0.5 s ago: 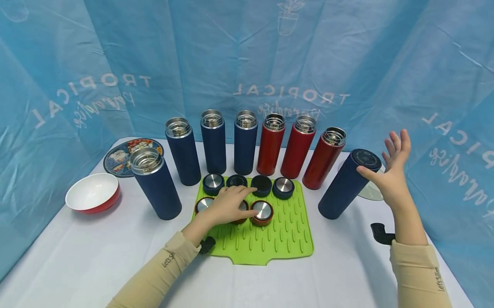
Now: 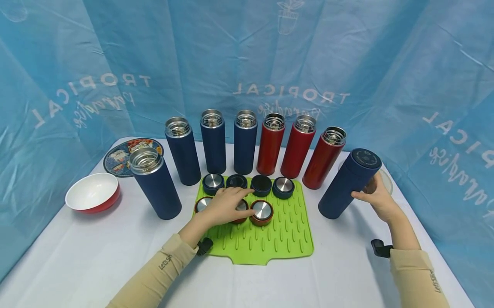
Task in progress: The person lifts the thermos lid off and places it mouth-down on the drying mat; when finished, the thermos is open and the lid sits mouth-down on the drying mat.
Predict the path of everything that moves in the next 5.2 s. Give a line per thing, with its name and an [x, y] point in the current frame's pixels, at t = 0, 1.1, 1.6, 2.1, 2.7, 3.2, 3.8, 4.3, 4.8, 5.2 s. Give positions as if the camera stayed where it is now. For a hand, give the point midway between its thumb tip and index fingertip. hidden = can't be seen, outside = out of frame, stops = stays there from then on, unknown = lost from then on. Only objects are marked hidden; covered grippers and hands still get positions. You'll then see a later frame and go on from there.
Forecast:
navy blue thermos body: [343, 189] [335, 193] [304, 198] [298, 204] [297, 201] [299, 199] [298, 196] [299, 196] stops
navy blue thermos lid: [364, 162] [328, 164] [275, 182] [258, 189] [256, 193] [255, 193] [253, 195] [254, 200] [256, 196] [255, 195]
left hand: [249, 200] [246, 197] [246, 187] [256, 184] [255, 185] [253, 182] [248, 182] [248, 196] [255, 190] [250, 199]
right hand: [350, 175] [322, 184] [289, 195] [274, 201] [273, 199] [275, 197] [273, 196] [273, 197] [277, 193] [274, 196]

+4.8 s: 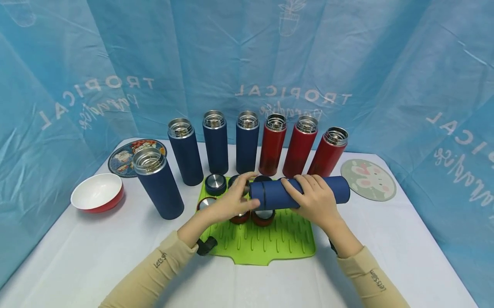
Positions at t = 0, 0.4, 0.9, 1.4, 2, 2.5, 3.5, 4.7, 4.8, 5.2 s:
navy blue thermos body: [305, 192] [304, 195] [302, 193] [302, 192] [302, 192] [302, 193] [303, 189] [352, 176] stops
navy blue thermos lid: [257, 196] [256, 195] [252, 194] [254, 191] [253, 193] [253, 191] [243, 188] [294, 218] stops
left hand: [256, 191] [251, 199] [248, 187] [253, 198] [246, 183] [249, 196] [239, 179] [289, 216] stops
right hand: [279, 194] [276, 196] [273, 194] [274, 192] [274, 193] [274, 193] [281, 186] [349, 164] stops

